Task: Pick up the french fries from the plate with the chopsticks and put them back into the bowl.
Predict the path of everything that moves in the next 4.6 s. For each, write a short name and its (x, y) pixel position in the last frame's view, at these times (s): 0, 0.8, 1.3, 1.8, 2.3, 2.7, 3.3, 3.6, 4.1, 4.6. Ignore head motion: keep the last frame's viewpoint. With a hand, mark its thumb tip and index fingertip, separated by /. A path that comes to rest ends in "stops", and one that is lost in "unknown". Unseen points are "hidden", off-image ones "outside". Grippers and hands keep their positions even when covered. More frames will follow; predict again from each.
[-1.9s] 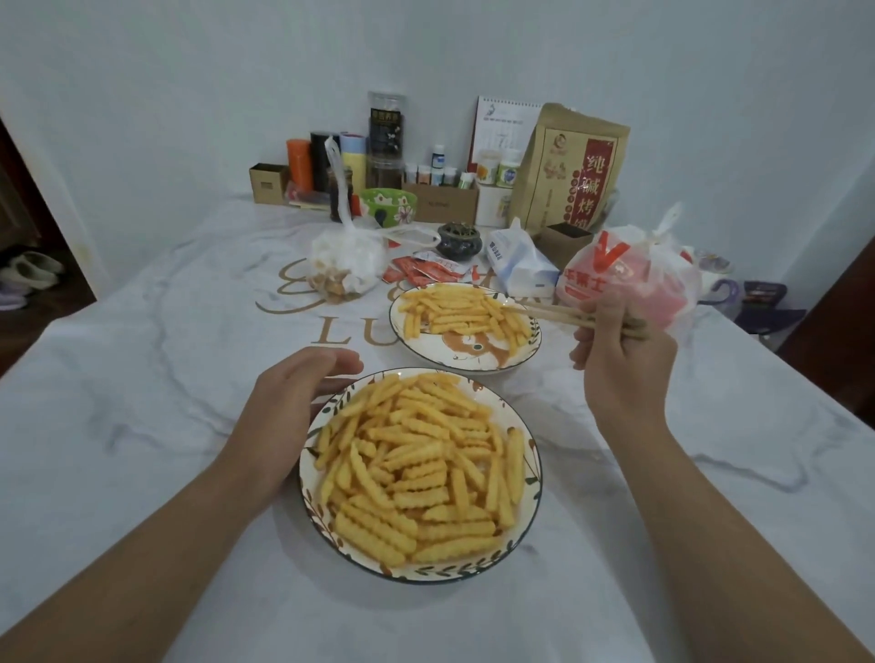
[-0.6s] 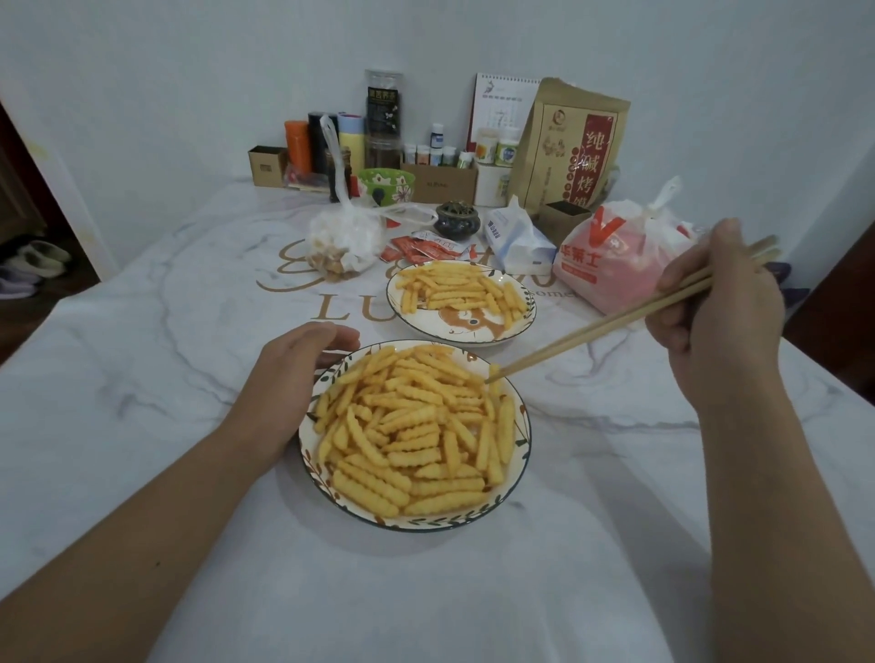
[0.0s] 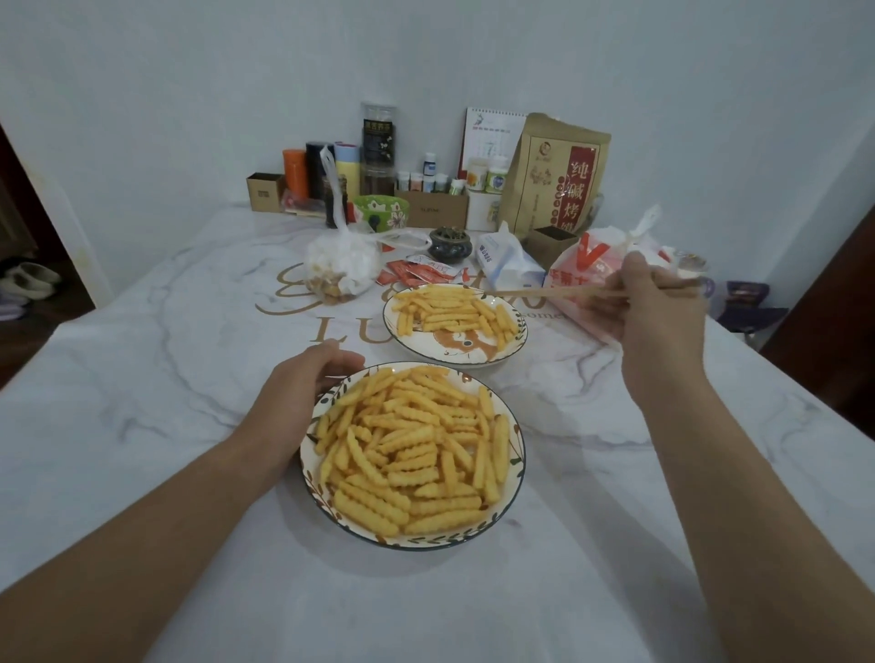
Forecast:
pair of wooden chopsticks: (595, 291) (490, 262) (562, 261) (542, 266) (568, 294) (562, 294) (564, 301) (583, 299) (598, 301) (570, 307)
crinkle-cut french fry: hidden hidden hidden (495, 324) (469, 409) (466, 426) stops
right hand: (631, 251)/(612, 278) (496, 188)/(495, 238) (565, 219)/(550, 261) (540, 225)/(535, 266) (565, 227)/(556, 286) (549, 233)/(547, 284) (570, 266)/(552, 305) (601, 260)/(566, 298) (613, 265)/(580, 296) (596, 259)/(563, 297)

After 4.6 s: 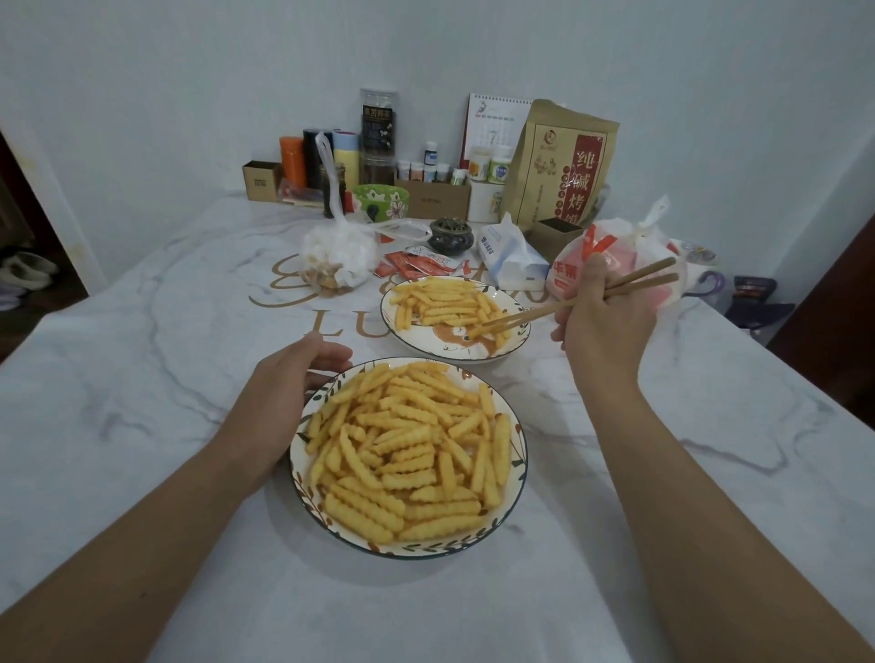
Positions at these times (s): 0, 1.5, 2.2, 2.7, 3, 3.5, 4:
pair of wooden chopsticks: (576, 301) (587, 297) (574, 294) (595, 308) (617, 298) (594, 307) (567, 307)
crinkle-cut french fry: hidden hidden (489, 342) (494, 418) (489, 425) stops
right hand: (605, 250)/(569, 290) (595, 260)/(568, 299) (585, 246)/(551, 289) (592, 239)/(585, 303) (626, 242)/(610, 291) (607, 274)/(576, 301) (582, 269)/(549, 302)

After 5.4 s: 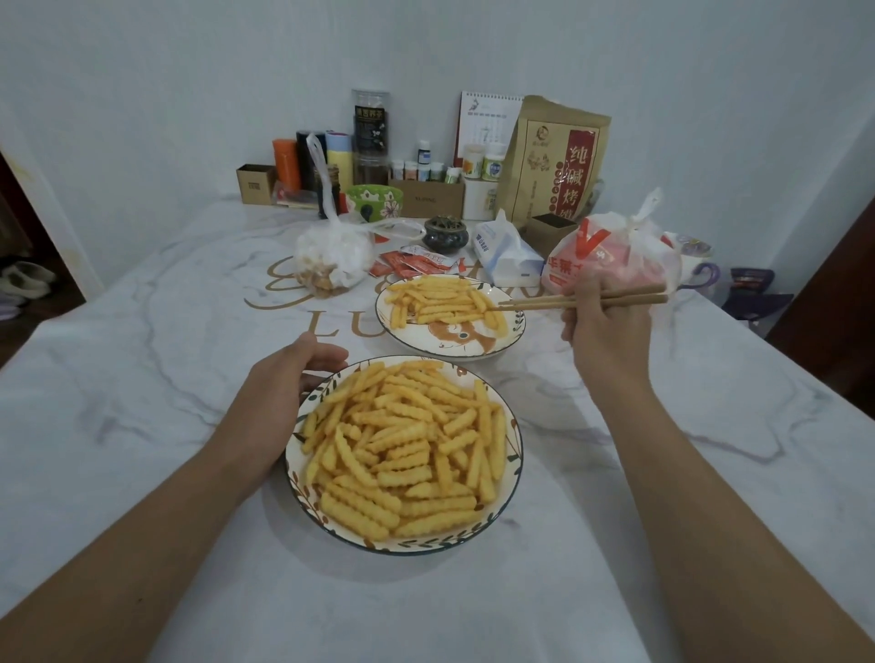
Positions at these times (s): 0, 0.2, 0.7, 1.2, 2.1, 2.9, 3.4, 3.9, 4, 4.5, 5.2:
pair of wooden chopsticks: (580, 301) (550, 308) (580, 298) (561, 349) (557, 310) (581, 316) (576, 304) (589, 307) (596, 307) (576, 308) (570, 306)
crinkle-cut french fry: hidden hidden (483, 312) (457, 458) (464, 457) stops
crinkle-cut french fry: hidden hidden hidden hidden (494, 326) (456, 398) (456, 398) (456, 398) (456, 398) (456, 398) hidden
crinkle-cut french fry: hidden hidden hidden hidden hidden hidden hidden (471, 324) (481, 332) (480, 330) (426, 363)
right hand: (590, 267)/(564, 297) (554, 271)/(535, 304) (606, 252)/(563, 292) (566, 278)/(560, 334) (567, 270)/(547, 315) (599, 261)/(585, 300) (592, 274)/(562, 300) (625, 262)/(576, 298) (630, 263)/(587, 296) (593, 268)/(554, 304) (610, 241)/(564, 294)

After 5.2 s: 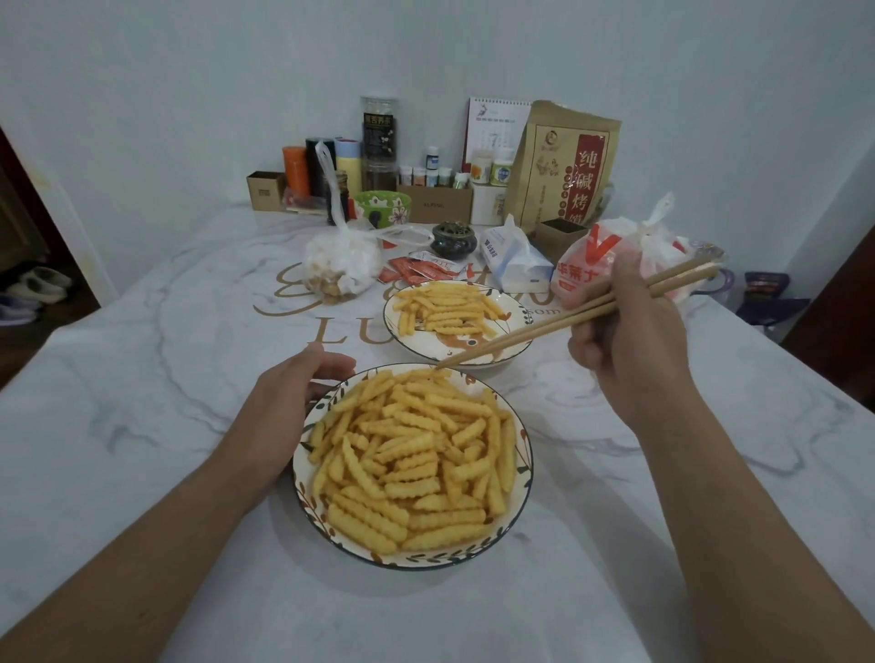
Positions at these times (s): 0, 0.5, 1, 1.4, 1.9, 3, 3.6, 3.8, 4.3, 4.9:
pair of wooden chopsticks: (581, 314) (572, 319) (608, 305) (524, 354) (577, 317) (549, 334) (511, 251) (497, 261) (486, 267) (535, 270)
crinkle-cut french fry: hidden hidden (448, 315) (382, 450) (390, 465) stops
crinkle-cut french fry: hidden hidden (473, 335) (473, 335) (473, 335) (398, 434) stops
crinkle-cut french fry: hidden hidden hidden hidden hidden hidden hidden hidden (416, 332) (452, 382)
left hand: (312, 341)/(357, 367) (312, 341)/(357, 366) (312, 341)/(358, 365) (311, 342)/(357, 368) (311, 340)/(356, 368) (309, 341)/(357, 368) (319, 329)/(357, 369) (320, 328)/(356, 370) (309, 332)/(350, 365) (294, 331)/(337, 356)
right hand: (622, 248)/(575, 302) (586, 285)/(558, 312) (653, 268)/(611, 293) (548, 278)/(529, 337) (592, 281)/(560, 311) (574, 264)/(556, 317) (528, 191)/(500, 248) (499, 216)/(474, 265) (495, 215)/(470, 269) (532, 212)/(528, 259)

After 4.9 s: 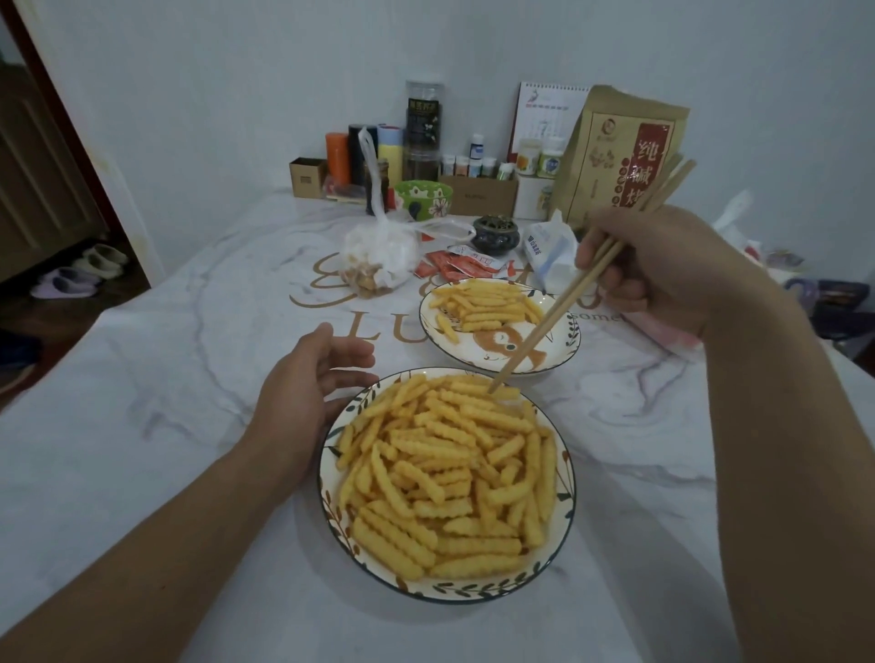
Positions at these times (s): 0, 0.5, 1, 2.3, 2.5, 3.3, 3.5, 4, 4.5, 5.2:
pair of wooden chopsticks: (591, 276) (555, 256) (572, 252) (580, 269) (572, 275) (575, 264) (557, 263) (571, 237) (581, 273) (527, 289)
crinkle-cut french fry: hidden hidden hidden hidden hidden (462, 328) (425, 384) (401, 408) (401, 408) hidden
crinkle-cut french fry: hidden hidden hidden hidden hidden hidden hidden hidden (490, 325) (440, 426)
right hand: (591, 211)/(584, 264) (560, 211)/(534, 257) (589, 189)/(563, 242) (586, 226)/(564, 266) (579, 232)/(560, 272) (595, 204)/(564, 261) (567, 187)/(552, 248) (584, 177)/(564, 223) (584, 231)/(567, 273) (529, 198)/(525, 263)

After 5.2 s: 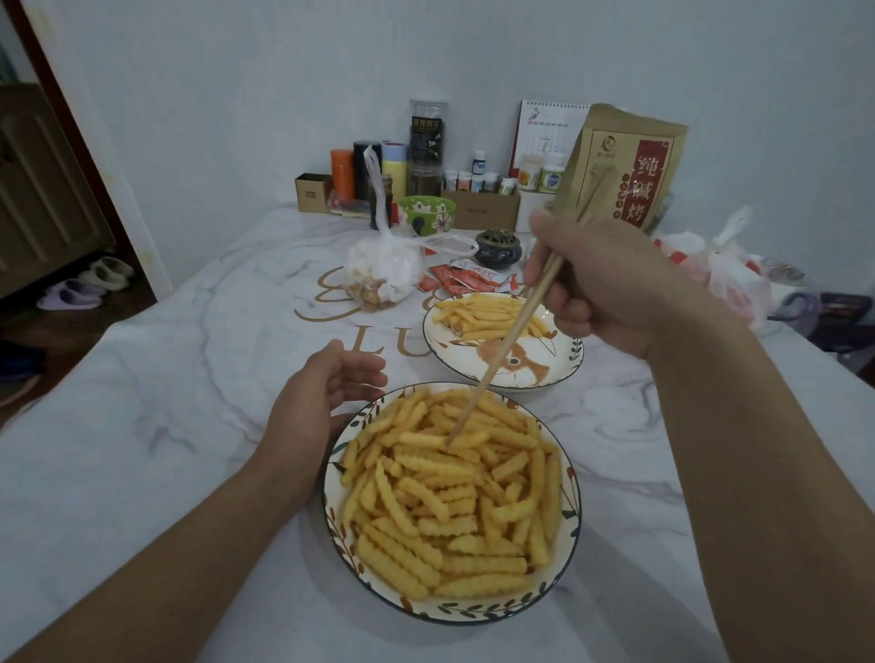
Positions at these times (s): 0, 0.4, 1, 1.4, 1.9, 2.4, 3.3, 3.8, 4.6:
pair of wooden chopsticks: (530, 306) (607, 247) (593, 281) (543, 287) (565, 270) (501, 313) (509, 307) (609, 255) (591, 257)
crinkle-cut french fry: hidden hidden hidden hidden (460, 318) (414, 478) (415, 506) (415, 506) hidden
crinkle-cut french fry: hidden hidden hidden hidden hidden hidden hidden (471, 280) (430, 534)
right hand: (532, 217)/(528, 280) (617, 205)/(587, 242) (602, 236)/(577, 275) (536, 250)/(528, 288) (587, 214)/(552, 262) (495, 214)/(492, 295) (494, 282)/(497, 314) (662, 207)/(606, 246) (602, 201)/(583, 245)

